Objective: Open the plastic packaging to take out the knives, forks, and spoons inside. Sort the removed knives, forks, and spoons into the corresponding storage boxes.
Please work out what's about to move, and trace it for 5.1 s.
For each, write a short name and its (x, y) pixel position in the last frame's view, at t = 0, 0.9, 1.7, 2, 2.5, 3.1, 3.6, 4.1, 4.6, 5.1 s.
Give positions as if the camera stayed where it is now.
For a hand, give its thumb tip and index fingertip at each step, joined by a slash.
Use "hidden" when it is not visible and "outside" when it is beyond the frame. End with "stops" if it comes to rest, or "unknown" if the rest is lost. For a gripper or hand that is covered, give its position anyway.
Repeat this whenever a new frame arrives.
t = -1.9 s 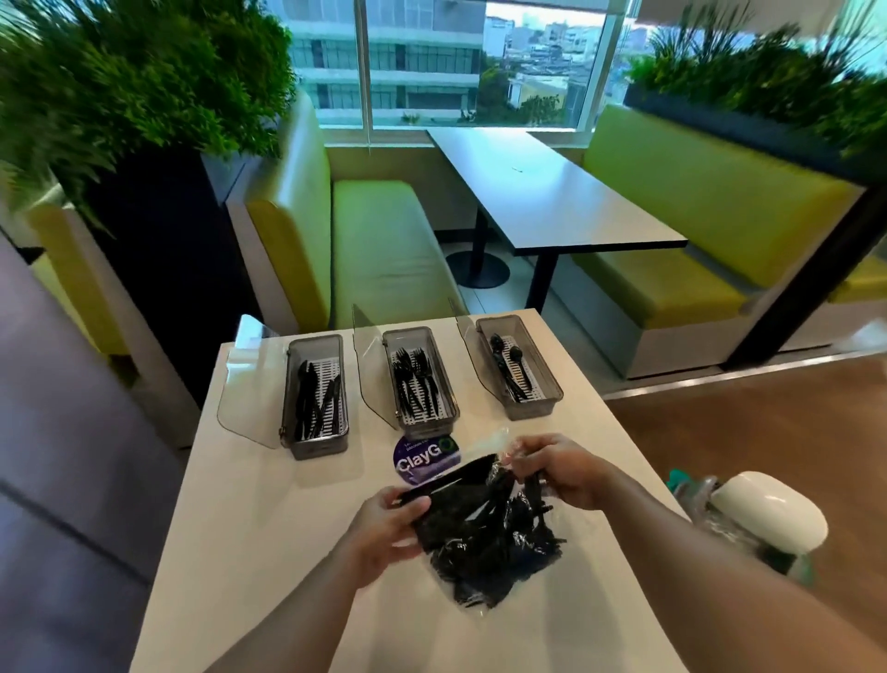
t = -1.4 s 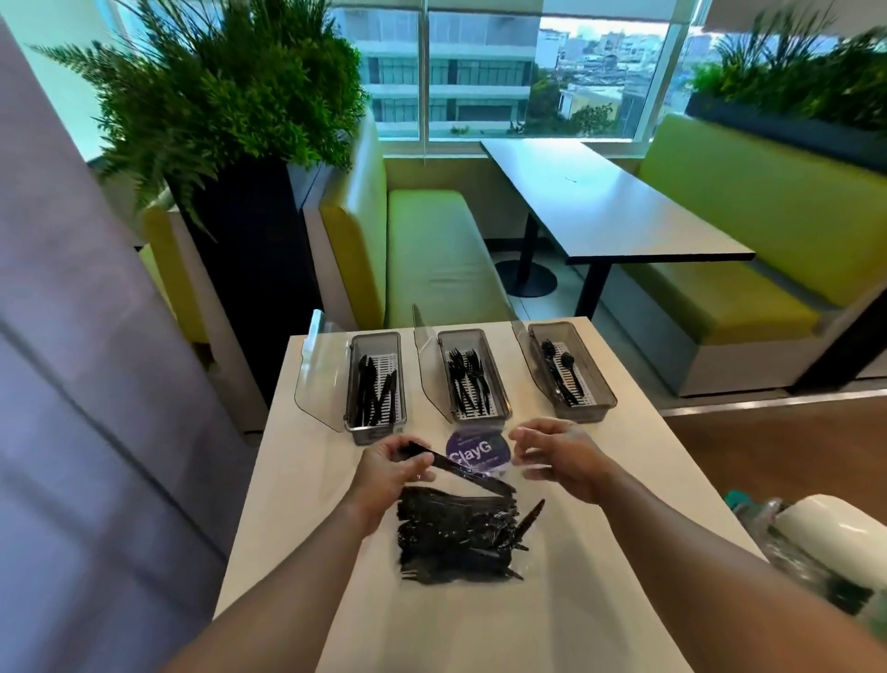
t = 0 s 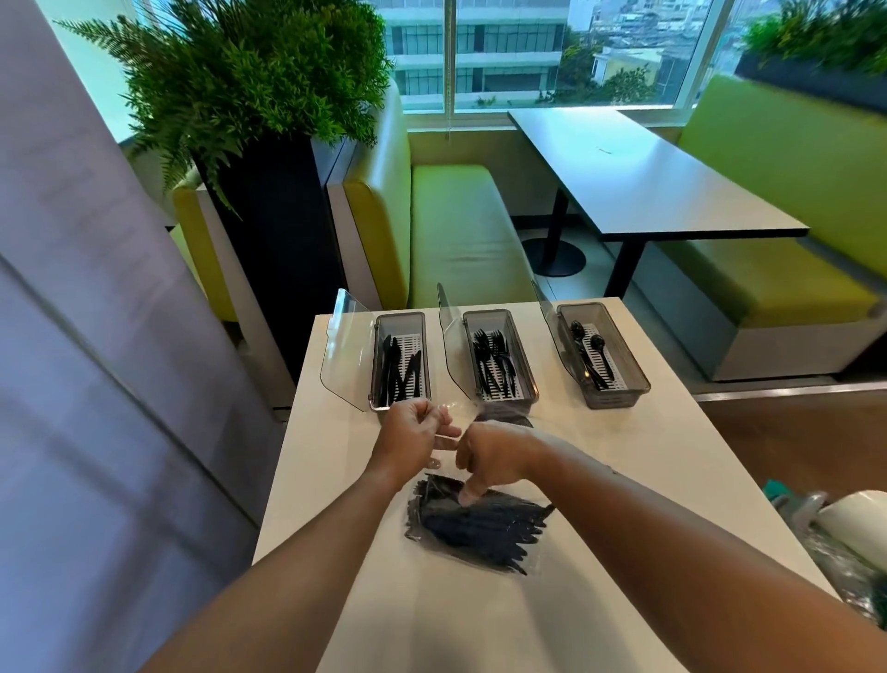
clear plastic bag of black cutlery: (478, 513) (487, 513) (493, 509) (498, 520) (505, 543) stops
bunch of mixed black plastic cutlery: hidden (467, 460) (517, 417) (528, 368) (510, 388) (498, 393) (483, 384) (469, 382) (462, 374) (455, 369)
left hand: (442, 406)/(449, 423) (446, 408)/(458, 427) (442, 402)/(460, 429) (445, 442)/(459, 466) (457, 433)/(457, 443) (517, 427)/(518, 416) (498, 415)/(498, 417) (495, 388)/(496, 394) (472, 368)/(482, 388) (467, 357)/(486, 387)
right hand: (460, 498)/(464, 471) (484, 495)/(467, 472) (489, 417)/(490, 408) (501, 352)/(508, 349) (484, 374)/(487, 371) (477, 379)/(481, 380) (460, 362)/(468, 369) (476, 359)/(477, 368) (474, 352)/(476, 354) (465, 345)/(468, 355)

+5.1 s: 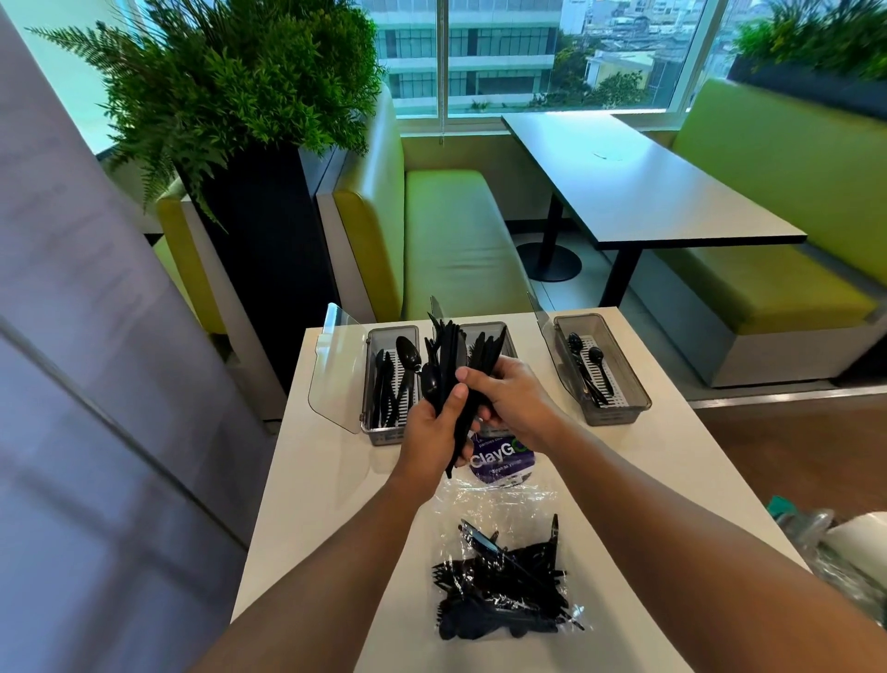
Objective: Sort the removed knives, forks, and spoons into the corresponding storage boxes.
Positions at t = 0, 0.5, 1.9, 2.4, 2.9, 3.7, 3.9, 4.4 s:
bunch of mixed black plastic cutlery: (449, 394) (427, 382) (403, 384) (384, 386) (344, 396) (363, 395) (383, 384) (432, 375)
bundle of black plastic knives: hidden (485, 377) (454, 377) (448, 370) (390, 380) stops
left hand: (461, 383)/(481, 413) (450, 376)/(461, 394) (432, 380)/(448, 399) (405, 385)/(417, 394) (366, 394)/(373, 409) (378, 393)/(384, 414) (398, 385)/(410, 413) (441, 377)/(461, 399)
right hand: (459, 369)/(462, 379) (477, 354)/(479, 363) (424, 353)/(438, 378) (432, 346)/(432, 366) (380, 375)/(375, 372) (395, 351)/(389, 352) (396, 331)/(392, 353) (452, 361)/(447, 364)

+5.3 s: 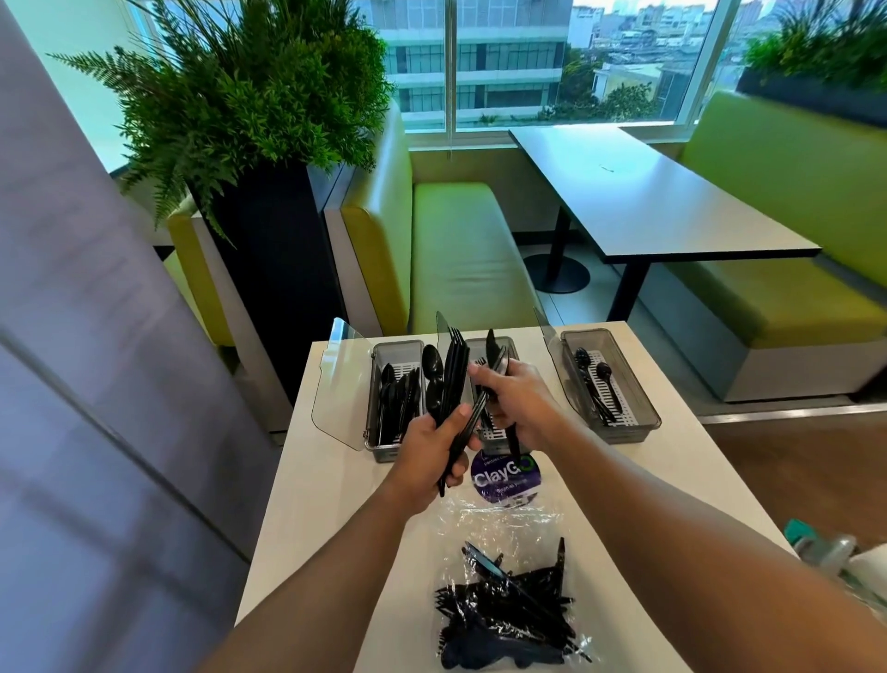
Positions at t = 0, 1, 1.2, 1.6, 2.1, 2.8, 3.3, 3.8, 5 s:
bunch of mixed black plastic cutlery: (446, 397) (438, 396) (434, 395) (431, 392) (420, 392) (363, 405) (334, 422) (385, 405) (420, 401)
small bunch of black plastic knives: (502, 389) (495, 387) (497, 384) (497, 382) (481, 388) (447, 359) (389, 400) hidden hidden
black plastic fork: hidden hidden (444, 367) (440, 363) (434, 360) (378, 378) (348, 388) (401, 376) hidden
left hand: (468, 406)/(477, 426) (453, 395)/(460, 427) (452, 397)/(459, 424) (449, 392)/(461, 413) (441, 394)/(450, 400) (384, 409)/(391, 421) (356, 422)/(365, 435) (400, 406)/(416, 420) (418, 387)/(446, 412)
right hand: (468, 365)/(476, 377) (462, 360)/(466, 371) (467, 362)/(470, 367) (464, 364)/(469, 368) (447, 370)/(455, 378) (420, 337)/(426, 340) (391, 389)/(393, 391) (403, 363)/(393, 373) (458, 347)/(451, 371)

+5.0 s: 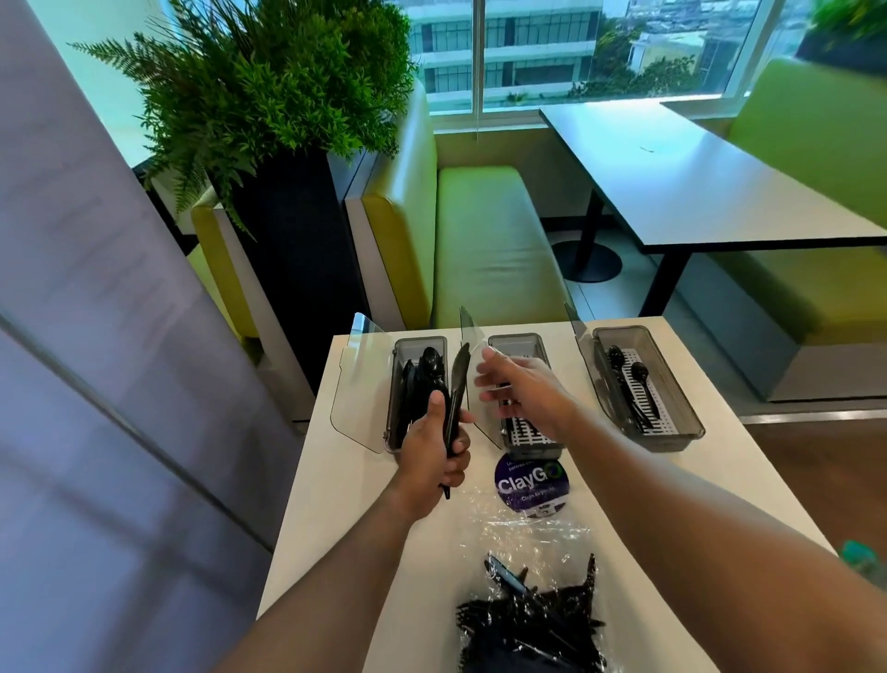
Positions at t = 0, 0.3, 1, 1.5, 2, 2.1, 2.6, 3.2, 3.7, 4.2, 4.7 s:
bunch of mixed black plastic cutlery: (443, 408) (478, 412) (520, 404) (455, 393) (376, 420) (373, 422) (434, 400) (558, 402) (604, 394) (675, 356) (652, 383)
few black plastic knives: (456, 402) (491, 397) (540, 395) (541, 336) (429, 402) (423, 395) hidden hidden hidden hidden hidden
left hand: (442, 393)/(471, 419) (482, 403)/(502, 424) (526, 407)/(542, 424) (468, 392)/(480, 419) (372, 424)/(394, 437) (372, 432)/(393, 439) (430, 412)/(455, 425) (563, 410)/(566, 427) (595, 392)/(596, 415) (599, 387)/(590, 383) (597, 404)/(592, 402)
right hand: (485, 350)/(476, 374) (477, 386)/(477, 402) (529, 389)/(524, 401) (531, 314)/(527, 339) (423, 403)/(415, 406) (414, 394)/(413, 404) (433, 359)/(420, 371) (556, 380)/(546, 379) (596, 385)/(591, 391) (664, 331)/(654, 331) (662, 377)/(653, 362)

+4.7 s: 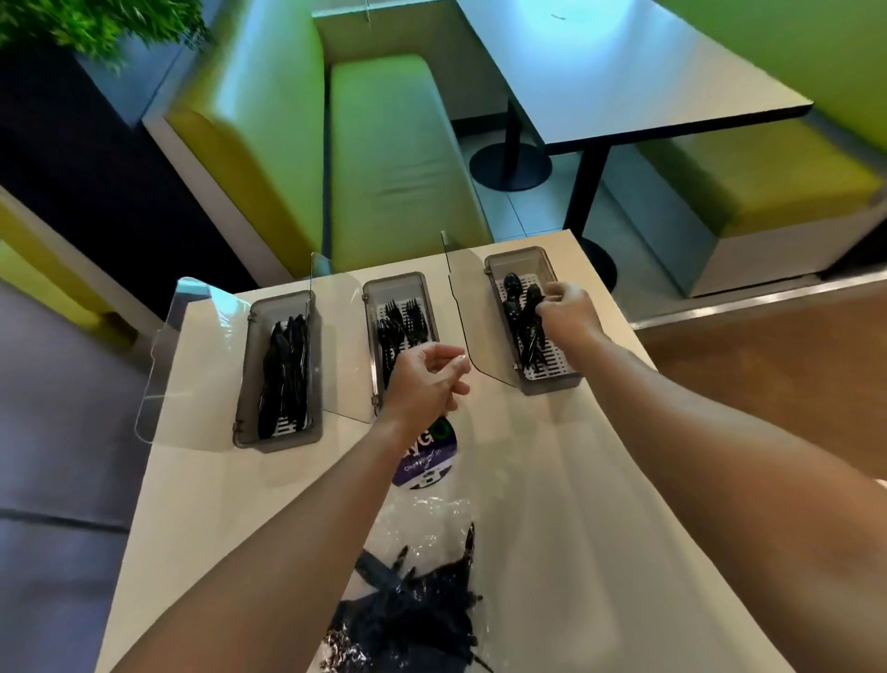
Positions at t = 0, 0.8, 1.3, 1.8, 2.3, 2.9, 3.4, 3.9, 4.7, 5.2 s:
clear plastic bag of black cutlery: (409, 599) (403, 611) (385, 601) (389, 587) (386, 586) (417, 588) (413, 580) (404, 618) outside outside
bunch of mixed black plastic cutlery: (532, 322) (505, 356) stops
bunch of black plastic forks and spoons: hidden hidden hidden hidden (370, 545) (374, 543) (393, 523) (409, 498) (360, 429) (349, 434)
left hand: (464, 360)/(462, 357) (342, 513)/(329, 519) (345, 476)/(348, 492) (352, 472)/(353, 491) (340, 473)/(364, 485) (315, 537)/(340, 519) (311, 527)/(330, 516) (347, 528)/(350, 514) (386, 483)/(393, 455) (365, 483)/(366, 497)
right hand: (546, 312)/(539, 294) (395, 523)/(385, 541) (383, 585)/(410, 560) (389, 554)/(387, 528) (367, 513)/(376, 488) (395, 569)/(383, 529) (415, 541)/(399, 535) (394, 525)/(387, 510) (334, 400)/(345, 406) (307, 435)/(316, 434)

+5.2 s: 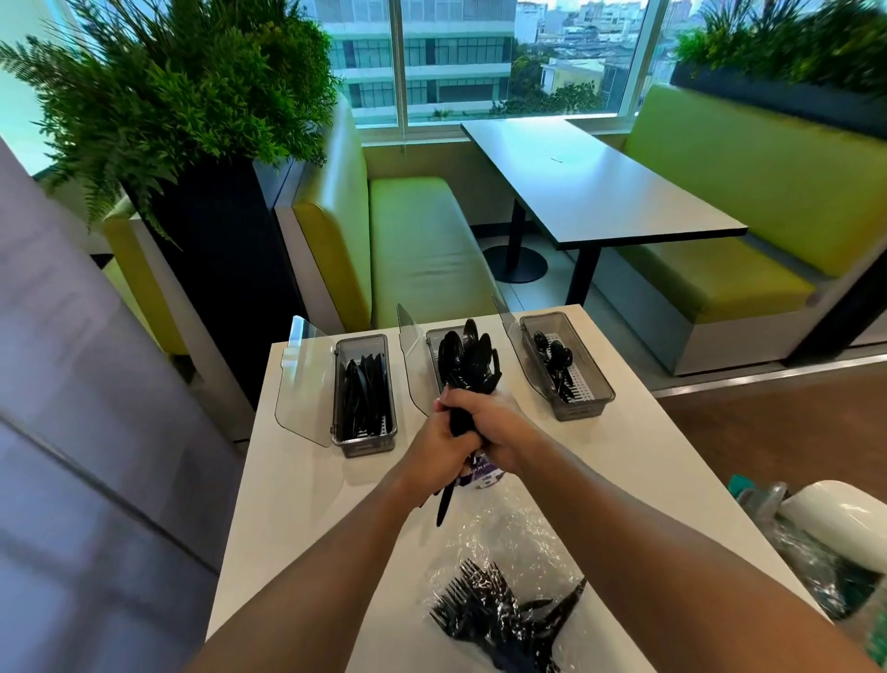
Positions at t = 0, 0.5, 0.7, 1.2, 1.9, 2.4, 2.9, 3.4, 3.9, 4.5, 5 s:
bunch of black plastic forks and spoons: (466, 402) (461, 412) (463, 415) (456, 419) (455, 430) (458, 432) (461, 432) (461, 433) (465, 433) (463, 434) (450, 437)
few black plastic spoons: hidden hidden hidden hidden (532, 346) (507, 387) (513, 386) (513, 384) (510, 383) (510, 367) (571, 323)
left hand: (474, 440)/(481, 444) (474, 440)/(465, 451) (481, 441)/(471, 453) (475, 432)/(466, 444) (472, 445)/(460, 454) (474, 456)/(464, 458) (483, 455)/(473, 458) (479, 458)/(472, 456) (481, 461)/(476, 460) (483, 455)/(469, 461) (466, 451)/(451, 460)
right hand: (439, 401)/(438, 406) (476, 334)/(469, 345) (478, 343)/(469, 350) (486, 342)/(473, 350) (499, 315)/(503, 319) (473, 391)/(461, 384) (478, 391)/(466, 381) (481, 389)/(471, 380) (477, 375)/(468, 367) (488, 352)/(484, 346) (571, 293)/(570, 291)

